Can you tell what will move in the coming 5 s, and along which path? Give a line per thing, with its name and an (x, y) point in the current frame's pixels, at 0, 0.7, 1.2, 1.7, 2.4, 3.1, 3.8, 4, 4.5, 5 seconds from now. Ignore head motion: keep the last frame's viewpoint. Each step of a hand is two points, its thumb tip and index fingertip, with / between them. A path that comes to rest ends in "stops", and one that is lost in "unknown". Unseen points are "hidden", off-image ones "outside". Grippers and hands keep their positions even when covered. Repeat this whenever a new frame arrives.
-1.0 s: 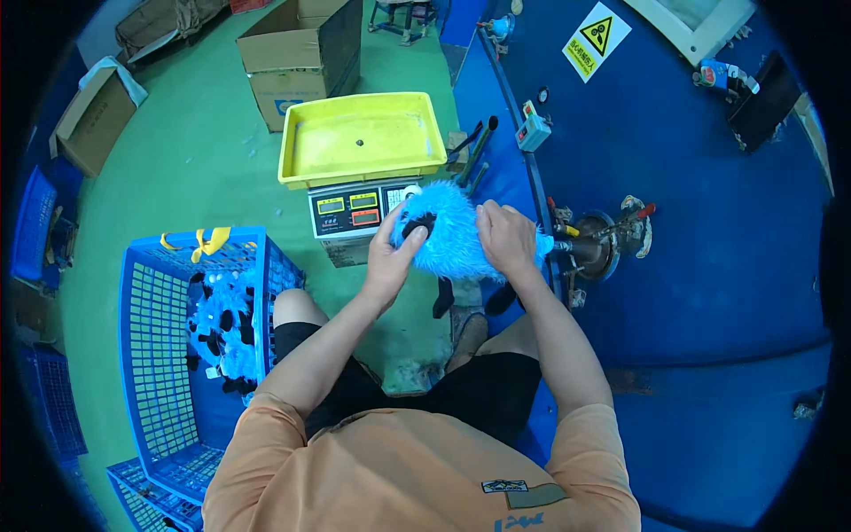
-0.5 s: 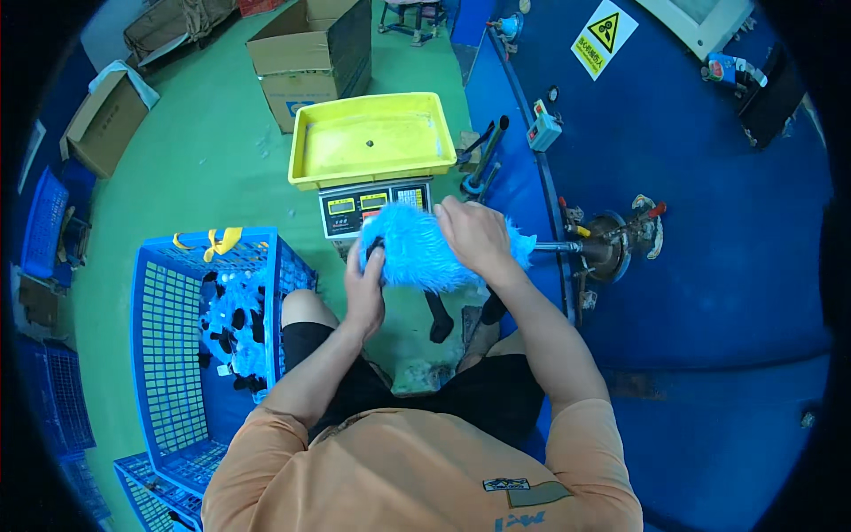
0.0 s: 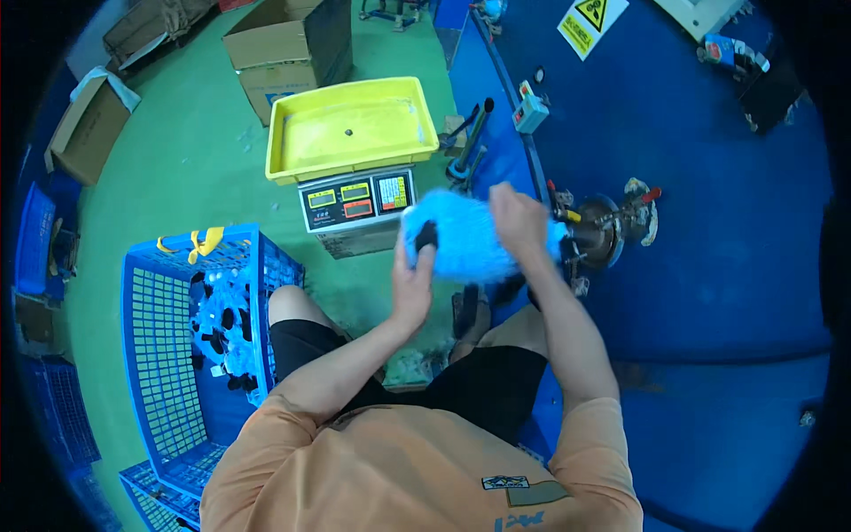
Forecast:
fluffy blue plush toy with black limbs: (472, 237) (490, 232) (462, 232) (491, 231) (454, 232) (425, 228) (420, 223) (412, 219) (290, 76) (345, 130)
left hand: (432, 251)/(417, 227) (432, 250)/(420, 223) (419, 244)/(401, 215) (448, 241)/(435, 220) (404, 244)/(390, 221) (428, 249)/(414, 229) (424, 250)/(412, 232) (417, 244)/(408, 224) (303, 144)/(305, 146) (352, 205)/(354, 204)
right hand: (493, 193)/(504, 205) (502, 197)/(511, 209) (489, 193)/(499, 204) (521, 196)/(529, 209) (475, 194)/(489, 205) (443, 189)/(456, 199) (464, 200)/(475, 209) (458, 196)/(467, 202) (482, 193)/(490, 201) (480, 193)/(489, 200)

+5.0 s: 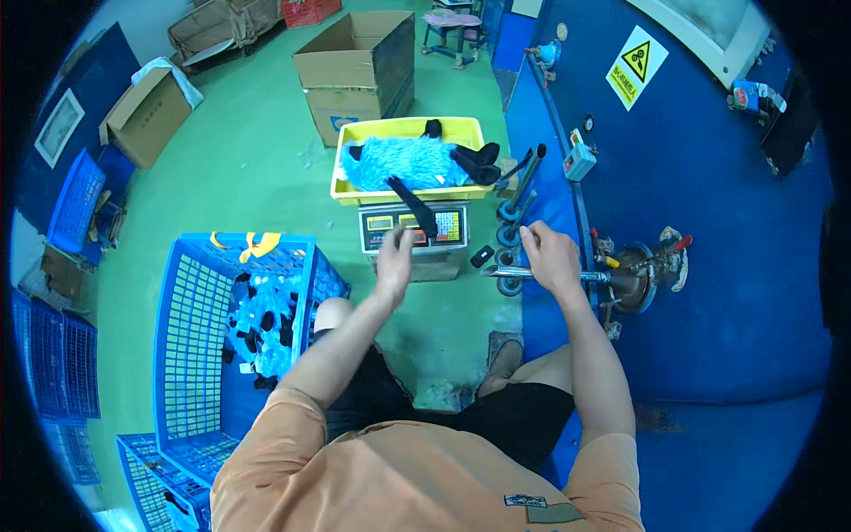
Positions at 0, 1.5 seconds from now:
fluffy blue plush toy with black limbs: (406, 162) (324, 174)
left hand: (407, 233)/(408, 232) (312, 211)/(330, 215)
right hand: (526, 233)/(534, 241) (497, 243)/(506, 246)

